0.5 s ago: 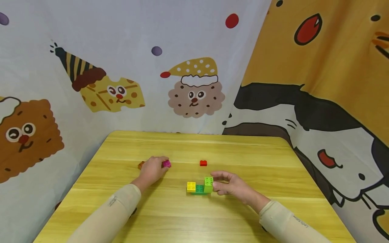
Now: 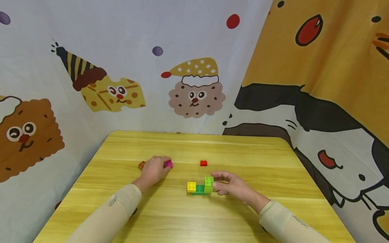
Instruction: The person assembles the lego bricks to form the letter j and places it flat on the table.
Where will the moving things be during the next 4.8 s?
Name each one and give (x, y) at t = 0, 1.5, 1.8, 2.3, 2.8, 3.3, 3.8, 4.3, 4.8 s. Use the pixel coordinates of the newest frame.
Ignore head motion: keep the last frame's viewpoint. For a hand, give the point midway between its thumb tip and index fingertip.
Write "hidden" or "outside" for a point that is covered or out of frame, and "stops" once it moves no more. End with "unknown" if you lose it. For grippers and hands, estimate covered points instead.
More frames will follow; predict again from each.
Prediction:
magenta lego brick: (168, 164) (186, 165) (193, 166) (203, 173) (209, 178) stops
left hand: (171, 165) (189, 167) (196, 167) (207, 175) (213, 181) stops

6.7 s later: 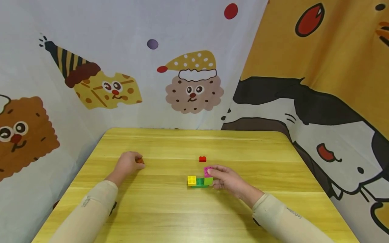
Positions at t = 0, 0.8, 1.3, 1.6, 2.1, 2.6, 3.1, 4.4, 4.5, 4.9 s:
brown lego brick: (140, 161) (146, 162) (146, 162) (147, 162) (146, 163) (156, 162) (188, 161) (211, 169) stops
left hand: (143, 162) (149, 162) (150, 163) (150, 163) (149, 164) (159, 162) (191, 162) (213, 171) stops

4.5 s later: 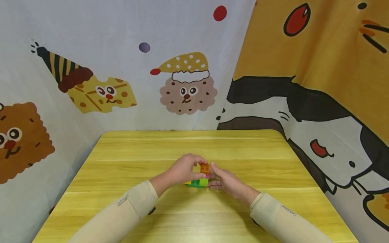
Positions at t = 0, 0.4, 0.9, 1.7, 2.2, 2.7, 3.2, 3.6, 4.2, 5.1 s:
magenta lego brick: (207, 176) (206, 177) (205, 176) (204, 175) (202, 172) (202, 167) (202, 172) stops
brown lego brick: (205, 169) (205, 169) (204, 170) (205, 169) (204, 166) (202, 161) (202, 167) stops
left hand: (208, 171) (207, 172) (208, 172) (190, 177) (192, 179) (193, 186) (196, 192) (194, 190) stops
right hand: (209, 168) (208, 169) (206, 169) (207, 169) (203, 165) (202, 161) (202, 166) (205, 161) stops

